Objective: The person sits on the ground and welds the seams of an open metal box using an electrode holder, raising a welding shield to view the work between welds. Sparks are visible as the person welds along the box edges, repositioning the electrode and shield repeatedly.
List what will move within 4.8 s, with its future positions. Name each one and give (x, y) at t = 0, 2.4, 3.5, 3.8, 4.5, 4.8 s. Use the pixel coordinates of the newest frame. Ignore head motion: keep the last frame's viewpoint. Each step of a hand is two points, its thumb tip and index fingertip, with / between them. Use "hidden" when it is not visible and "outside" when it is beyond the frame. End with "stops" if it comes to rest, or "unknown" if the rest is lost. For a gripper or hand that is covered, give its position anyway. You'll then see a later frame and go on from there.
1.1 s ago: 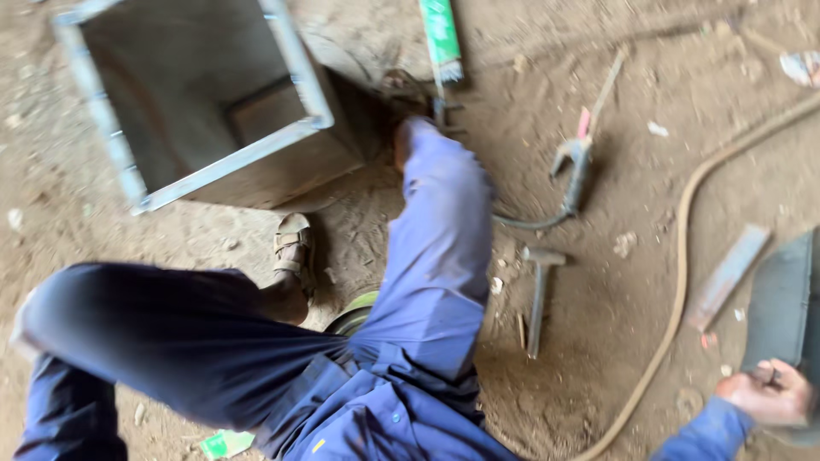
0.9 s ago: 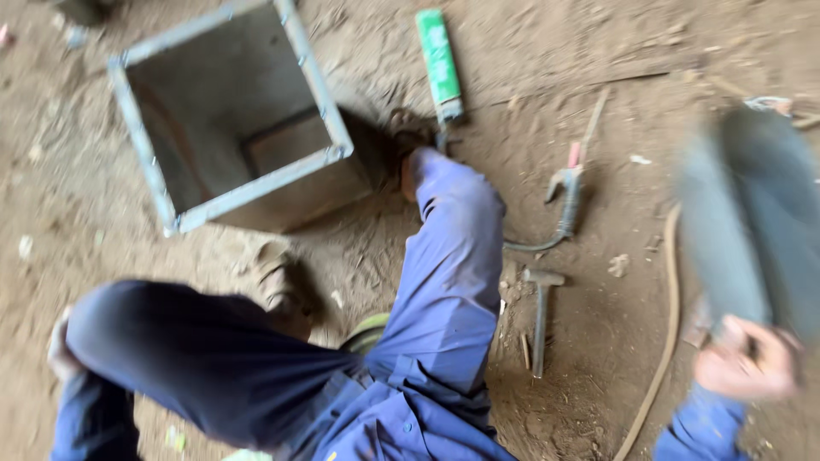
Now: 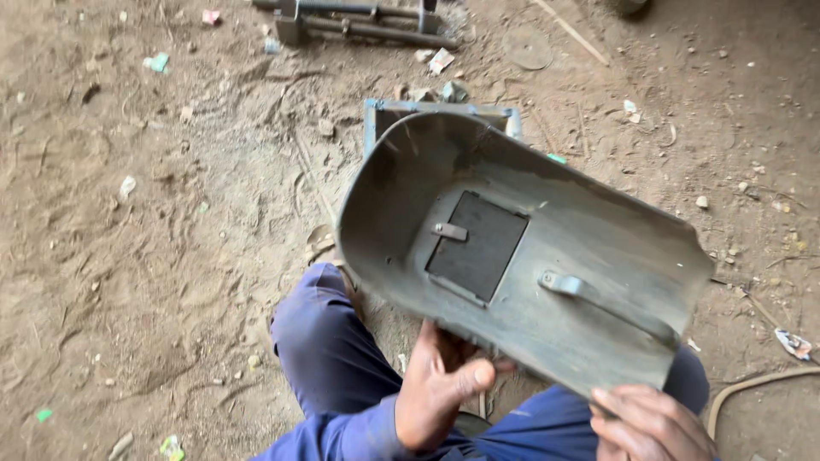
dark grey welding shield: (519, 256) (276, 199) (257, 221) (242, 233) (223, 209) (231, 196)
red-tipped electrode holder with rod: hidden (629, 329) (666, 237) (674, 224) (501, 213) (494, 211)
left hand: (486, 370)/(472, 294) (218, 226)/(209, 184) (241, 293)/(227, 243) (243, 270)/(200, 245) (207, 252)/(178, 221) (215, 245)/(195, 220)
right hand: (589, 392)/(591, 397) (601, 326)/(637, 335) (647, 228)/(659, 219) (679, 197)/(664, 199) (503, 237)/(499, 220) (499, 235)/(495, 216)

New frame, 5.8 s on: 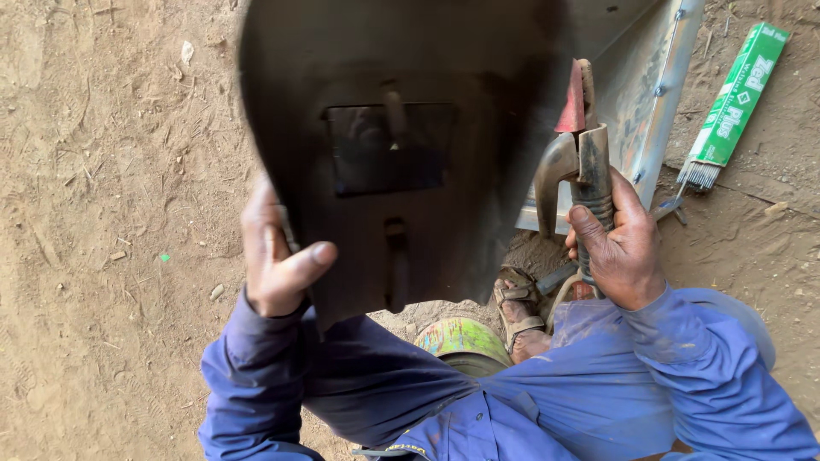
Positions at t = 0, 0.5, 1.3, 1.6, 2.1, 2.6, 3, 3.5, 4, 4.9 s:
dark grey welding shield: (397, 154) (426, 155) (397, 158) (395, 155) (324, 145) (289, 146) (289, 145) (271, 142) (280, 141) (475, 163)
red-tipped electrode holder with rod: (584, 164) (591, 164) (588, 158) (586, 157) (572, 164) (575, 175) (582, 171) (598, 178) (584, 165) hidden
left hand: (326, 248)/(310, 151) (343, 242)/(341, 145) (323, 202)/(329, 132) (321, 189)/(331, 124) (251, 203)/(275, 127) (224, 195)/(242, 143) (234, 199)/(245, 150) (222, 199)/(225, 160) (227, 210)/(241, 158) (361, 255)/(371, 152)
right hand: (572, 210)/(586, 164) (570, 209)/(585, 160) (573, 198)/(586, 155) (572, 199)/(586, 153) (574, 205)/(587, 162) (603, 187)/(574, 186) (589, 193)/(575, 187) (577, 215)/(589, 183) (570, 209)/(585, 170) (554, 216)/(560, 190)

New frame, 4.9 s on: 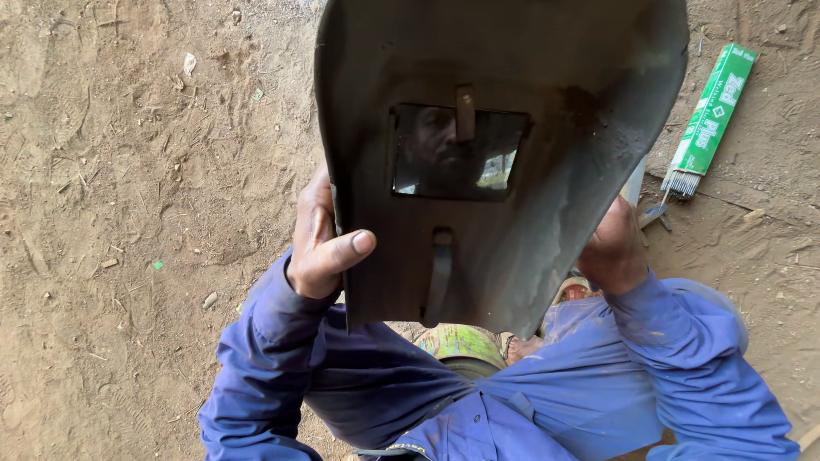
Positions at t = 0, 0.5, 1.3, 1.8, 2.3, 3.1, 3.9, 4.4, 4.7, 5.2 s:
dark grey welding shield: (474, 154) (463, 149) (458, 147) (457, 148) (457, 146) (457, 146) (457, 144) (458, 144) (456, 144) (292, 139)
left hand: (368, 238)/(375, 146) (359, 228)/(379, 155) (353, 226)/(376, 152) (351, 224)/(374, 145) (354, 225)/(374, 143) (354, 226)/(369, 135) (357, 222)/(366, 131) (358, 222)/(369, 137) (356, 221)/(370, 137) (237, 208)/(246, 135)
right hand: (546, 212)/(552, 189) (548, 205)/(559, 174) (547, 203)/(560, 169) (545, 204)/(558, 170) (546, 206)/(558, 175) (546, 206)/(558, 174) (552, 203)/(560, 170) (552, 203)/(564, 167) (553, 202)/(564, 168) (568, 208)/(578, 176)

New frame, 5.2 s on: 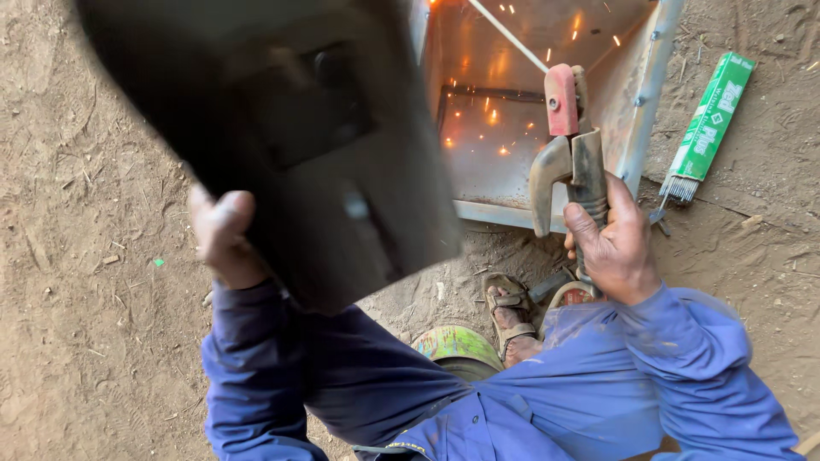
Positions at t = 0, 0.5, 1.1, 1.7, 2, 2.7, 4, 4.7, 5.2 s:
dark grey welding shield: (295, 134) (231, 164) (244, 163) (232, 173) (281, 175) (418, 174) (424, 180) stops
red-tipped electrode holder with rod: (579, 166) (575, 213) (582, 191) (550, 132) (542, 131) hidden hidden hidden hidden
left hand: (240, 201)/(250, 130) (195, 235)/(207, 177) (210, 222)/(215, 178) (204, 237)/(211, 206) (241, 255)/(247, 202) (317, 277)/(328, 182) (331, 275)/(338, 162) (331, 275)/(330, 157) (332, 277)/(338, 161)
right hand: (566, 209)/(576, 177) (566, 252)/(573, 217) (533, 267)/(602, 174) (507, 213)/(587, 106) (499, 207)/(575, 102) (537, 192)/(548, 145) (555, 173)/(572, 126) (557, 165)/(577, 114) (556, 159)/(579, 106)

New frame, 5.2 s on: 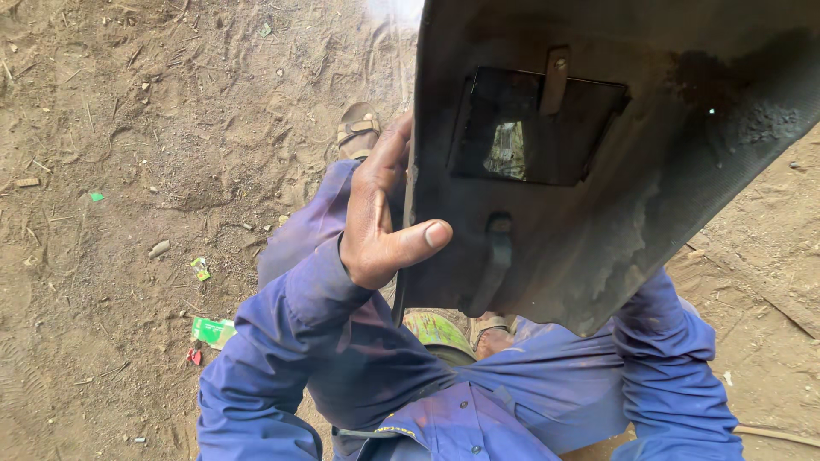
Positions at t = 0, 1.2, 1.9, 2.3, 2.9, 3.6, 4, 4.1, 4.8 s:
dark grey welding shield: (564, 147) (565, 147) (405, 120) (262, 87) (330, 84) (364, 108) (361, 113) stops
red-tipped electrode holder with rod: hidden hidden (641, 145) (755, 190) (748, 220) (728, 220) (726, 213) stops
left hand: (444, 232)/(441, 111) (441, 231)/(440, 112) (338, 175)/(338, 104) (240, 141)/(226, 98) (291, 151)/(283, 93) (316, 164)/(314, 114) (313, 173)/(312, 126) (317, 171)/(313, 123) (316, 176)/(312, 135)
right hand: (594, 164)/(628, 118) (576, 173)/(616, 118) (607, 202)/(655, 147) (704, 235)/(727, 210) (718, 254)/(736, 233) (703, 248)/(707, 232) (700, 241)/(707, 223) stops

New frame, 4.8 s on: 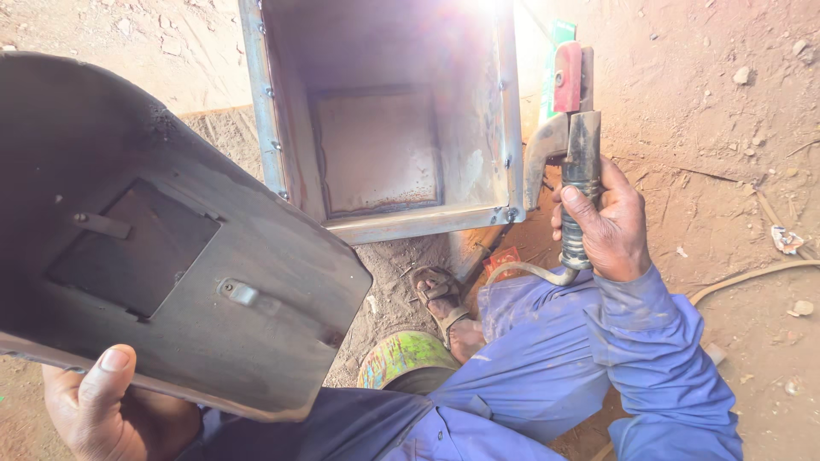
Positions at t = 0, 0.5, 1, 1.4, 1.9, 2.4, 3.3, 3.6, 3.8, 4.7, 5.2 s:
left hand: (123, 351)/(111, 298) (125, 353)/(106, 299) (124, 349)/(115, 298) (122, 346)/(115, 295) (123, 343)/(106, 288) (126, 348)/(102, 290) (132, 339)/(91, 276) (132, 339)/(99, 284) (131, 342)/(104, 283) (129, 341)/(106, 284) (128, 345)/(114, 297)

